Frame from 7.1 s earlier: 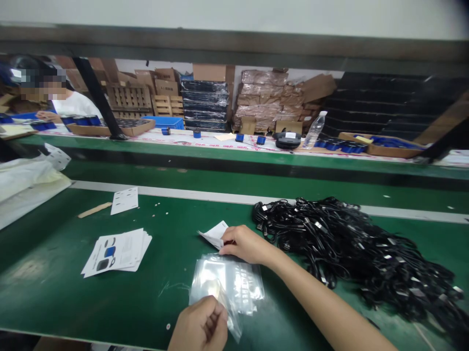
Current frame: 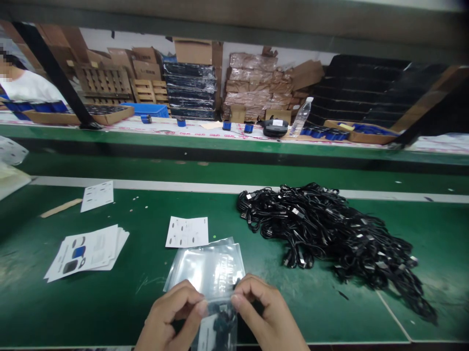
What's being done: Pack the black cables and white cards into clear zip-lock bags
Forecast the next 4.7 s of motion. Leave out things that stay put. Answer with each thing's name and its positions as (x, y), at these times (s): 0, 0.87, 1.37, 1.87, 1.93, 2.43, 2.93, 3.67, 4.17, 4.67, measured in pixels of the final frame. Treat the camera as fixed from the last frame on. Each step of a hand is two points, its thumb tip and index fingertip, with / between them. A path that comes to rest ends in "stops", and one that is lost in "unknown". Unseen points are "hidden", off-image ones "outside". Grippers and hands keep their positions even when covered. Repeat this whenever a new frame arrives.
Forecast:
folded white instruction card: (214, 330) (201, 341) hidden hidden hidden hidden hidden hidden hidden hidden
clear zip-lock bag: (216, 325) (206, 335) hidden hidden hidden hidden hidden hidden hidden hidden
clear zip-lock bag: hidden (204, 274) (204, 274) (204, 277) (204, 279) (206, 280) (207, 281) (203, 281) (203, 281) (198, 284)
coiled black cable: (222, 326) (209, 338) hidden hidden hidden hidden hidden hidden hidden hidden
left hand: (209, 298)/(206, 321) (206, 308)/(215, 326) unknown
right hand: (233, 294)/(235, 311) (213, 321)/(225, 337) (229, 271)/(227, 252) (223, 265)/(223, 264) (223, 263)/(222, 266) (223, 278)/(218, 291) (211, 307)/(208, 313) (211, 299)/(202, 313) (217, 306)/(204, 284) unknown

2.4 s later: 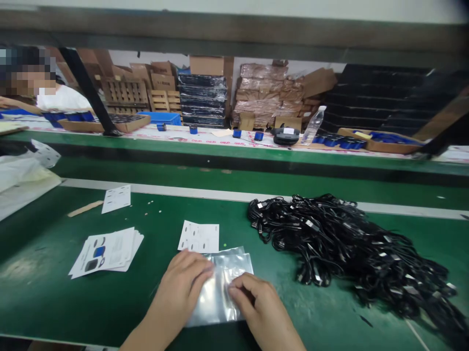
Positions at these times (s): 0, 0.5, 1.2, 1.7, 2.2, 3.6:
folded white instruction card: (199, 237) (199, 237) (199, 237) (199, 237) (199, 237) (215, 308)
clear zip-lock bag: (218, 290) (218, 291) (215, 291) (214, 290) (210, 293) (186, 279)
left hand: (205, 270)/(212, 274) (221, 308)/(223, 318) (217, 309)/(220, 322) (217, 300)/(213, 329) (209, 307)/(202, 320) (188, 281)/(190, 299)
right hand: (234, 289)/(230, 303) (222, 318)/(220, 325) (222, 311)/(213, 324) (228, 319)/(214, 294) unknown

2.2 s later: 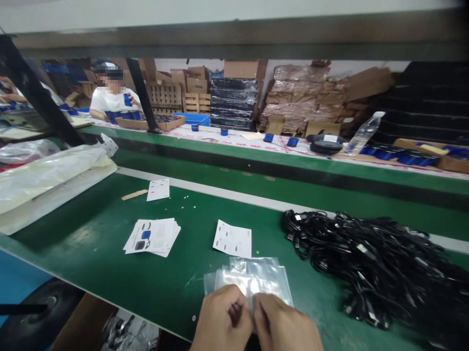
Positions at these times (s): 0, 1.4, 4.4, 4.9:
folded white instruction card: (232, 239) (251, 314) hidden (245, 279)
clear zip-lock bag: (248, 297) (225, 277) hidden (243, 291)
coiled black cable: hidden hidden (364, 304) (280, 313)
left hand: (245, 312)/(240, 322) (228, 280)/(228, 298) unknown

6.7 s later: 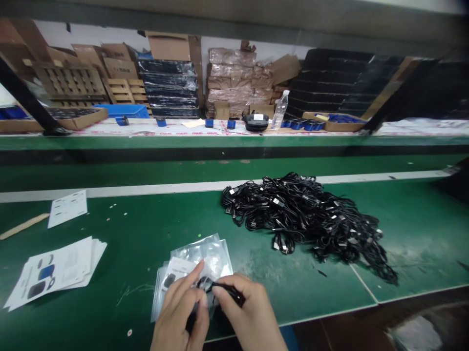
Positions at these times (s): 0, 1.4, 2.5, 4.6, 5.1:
folded white instruction card: (178, 277) (188, 314) (200, 325) hidden hidden
clear zip-lock bag: (182, 289) (212, 318) (198, 317) hidden hidden
coiled black cable: (218, 291) (206, 314) (194, 317) hidden hidden
left hand: (204, 298)/(210, 307) (223, 333)/(210, 306) (186, 288)/(189, 299) unknown
right hand: (217, 285)/(211, 293) (209, 317)/(229, 316) (218, 294)/(218, 306) (195, 295)/(188, 274) (192, 292)/(187, 273)

